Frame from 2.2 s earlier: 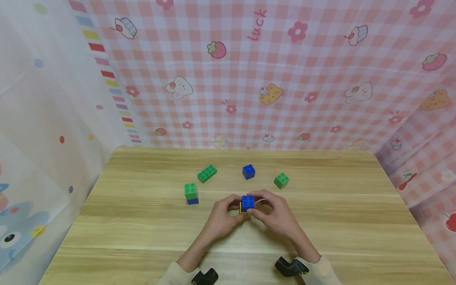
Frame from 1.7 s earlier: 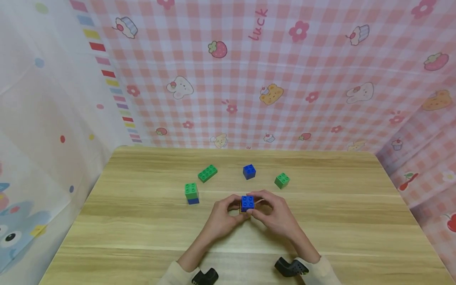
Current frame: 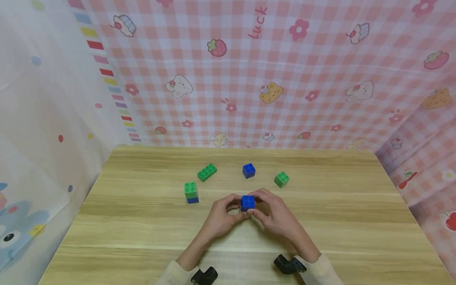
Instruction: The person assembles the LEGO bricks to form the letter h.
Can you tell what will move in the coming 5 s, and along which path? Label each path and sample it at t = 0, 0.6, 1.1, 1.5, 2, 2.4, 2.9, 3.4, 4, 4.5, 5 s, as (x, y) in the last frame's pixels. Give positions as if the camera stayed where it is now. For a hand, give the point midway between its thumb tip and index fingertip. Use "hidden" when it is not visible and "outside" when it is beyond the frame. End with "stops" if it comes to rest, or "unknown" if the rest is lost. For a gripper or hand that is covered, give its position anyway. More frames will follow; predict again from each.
left hand: (247, 204) (246, 204) (246, 205) (246, 205) (245, 204) (246, 203) (239, 202) (231, 193) (213, 183) (200, 181) (195, 185)

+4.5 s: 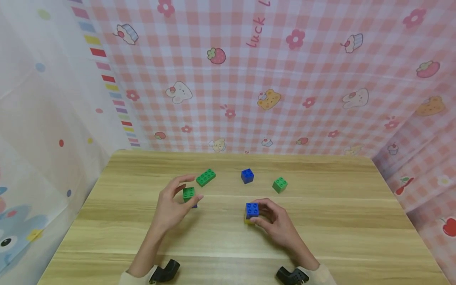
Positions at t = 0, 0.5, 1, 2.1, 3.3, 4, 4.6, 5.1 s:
green and blue brick stack: (190, 196) (190, 196) (190, 196) (204, 201) (219, 209) (228, 212) (233, 212) (233, 212)
left hand: (199, 186) (194, 189) (192, 193) (205, 200) (220, 207) (229, 210) (233, 210) (233, 211)

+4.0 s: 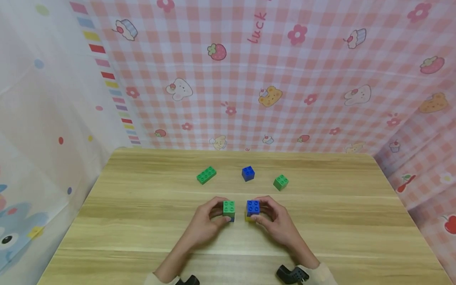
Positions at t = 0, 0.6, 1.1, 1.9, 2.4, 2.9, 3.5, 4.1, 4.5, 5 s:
left hand: (229, 208) (234, 207) (234, 209) (218, 200) (209, 189) (203, 181) (202, 175) (205, 175) stops

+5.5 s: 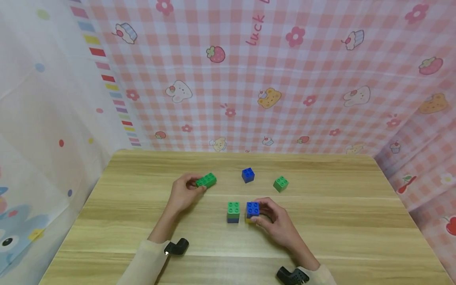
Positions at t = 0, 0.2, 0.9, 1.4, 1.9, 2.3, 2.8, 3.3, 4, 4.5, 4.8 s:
long green brick: (207, 181) (207, 183) (209, 188) (212, 188) (218, 190) (223, 192) (227, 193) (231, 193) (237, 199) (240, 203) (240, 204)
left hand: (204, 181) (204, 183) (206, 187) (210, 189) (214, 190) (219, 192) (222, 192) (226, 193) (233, 198) (236, 203) (236, 202)

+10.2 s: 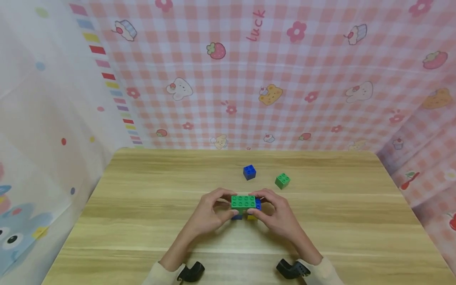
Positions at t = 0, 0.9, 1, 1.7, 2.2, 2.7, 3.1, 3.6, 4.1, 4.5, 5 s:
right hand: (246, 200) (247, 199) (247, 199) (247, 199) (249, 196) (259, 185) (267, 180) (276, 176) stops

